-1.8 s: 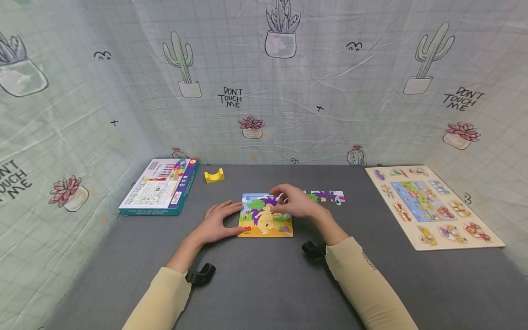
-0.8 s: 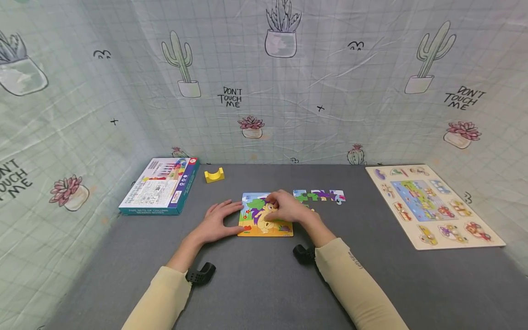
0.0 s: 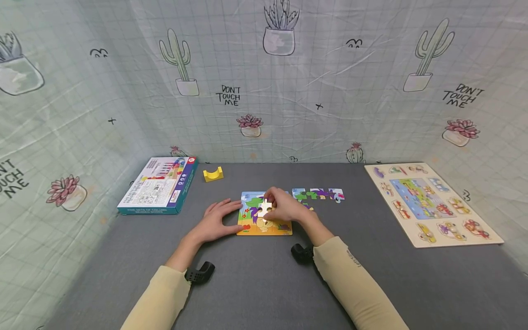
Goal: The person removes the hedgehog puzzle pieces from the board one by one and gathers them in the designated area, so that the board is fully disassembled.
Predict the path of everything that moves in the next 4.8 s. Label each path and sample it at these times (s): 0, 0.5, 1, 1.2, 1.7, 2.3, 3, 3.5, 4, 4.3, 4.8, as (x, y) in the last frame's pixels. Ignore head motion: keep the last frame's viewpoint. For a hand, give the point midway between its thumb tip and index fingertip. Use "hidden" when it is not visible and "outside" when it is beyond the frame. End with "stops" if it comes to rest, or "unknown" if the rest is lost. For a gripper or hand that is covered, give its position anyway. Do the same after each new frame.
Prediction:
tan hedgehog face puzzle piece: (266, 208) (265, 211) (266, 212) (267, 211) (279, 210) (300, 210) (318, 212) (323, 212) stops
right hand: (262, 209) (263, 202) (264, 200) (265, 200) (278, 198) (299, 197) (316, 200) (320, 201) (321, 203) (320, 208) (322, 211)

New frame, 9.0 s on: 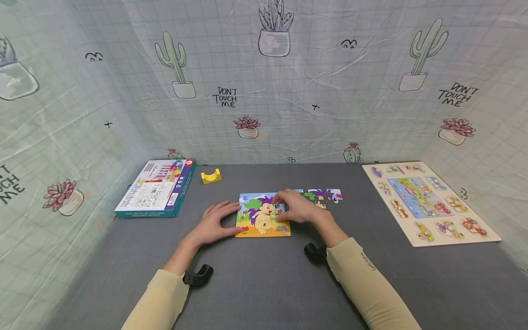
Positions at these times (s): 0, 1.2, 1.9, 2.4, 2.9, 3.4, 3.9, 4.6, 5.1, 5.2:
blue-green puzzle edge piece with hedgehog nose: (280, 211) (277, 206) (290, 203) (310, 204) (328, 206) (335, 209) stops
right hand: (272, 212) (273, 208) (290, 201) (311, 201) (323, 202) (332, 205) (334, 206) (332, 208) stops

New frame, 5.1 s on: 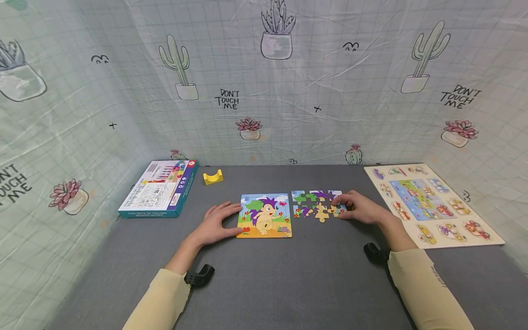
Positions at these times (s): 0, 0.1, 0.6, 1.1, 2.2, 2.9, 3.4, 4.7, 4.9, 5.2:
right hand: (334, 211) (334, 212) (333, 207) (320, 202) (267, 205) (247, 219) (245, 223) (246, 220) stops

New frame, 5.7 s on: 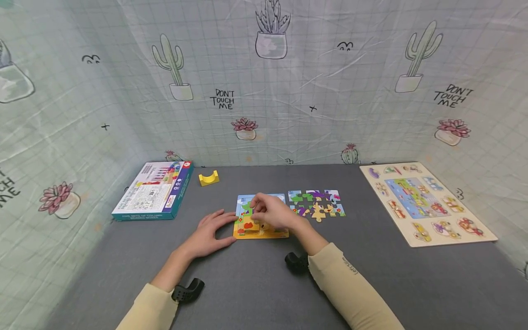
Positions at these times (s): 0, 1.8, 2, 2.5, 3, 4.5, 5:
orange puzzle corner piece with red apples: (250, 224) (300, 229) (299, 230) stops
right hand: (249, 214) (299, 220) (298, 221) (297, 222) (294, 219) (260, 226) (261, 229)

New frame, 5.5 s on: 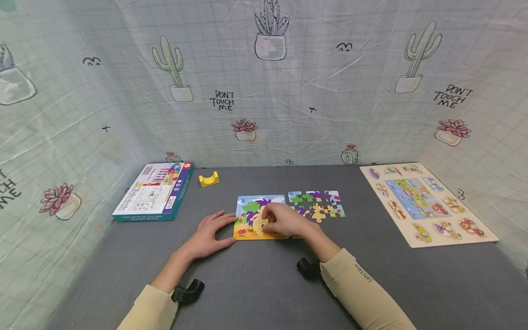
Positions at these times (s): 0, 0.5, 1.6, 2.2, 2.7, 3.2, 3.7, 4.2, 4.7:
orange puzzle piece with hedgehog belly: (260, 228) (260, 226) (281, 218) (301, 220) (314, 225) (322, 230) stops
right hand: (261, 226) (261, 223) (283, 213) (303, 216) (315, 220) (323, 223) stops

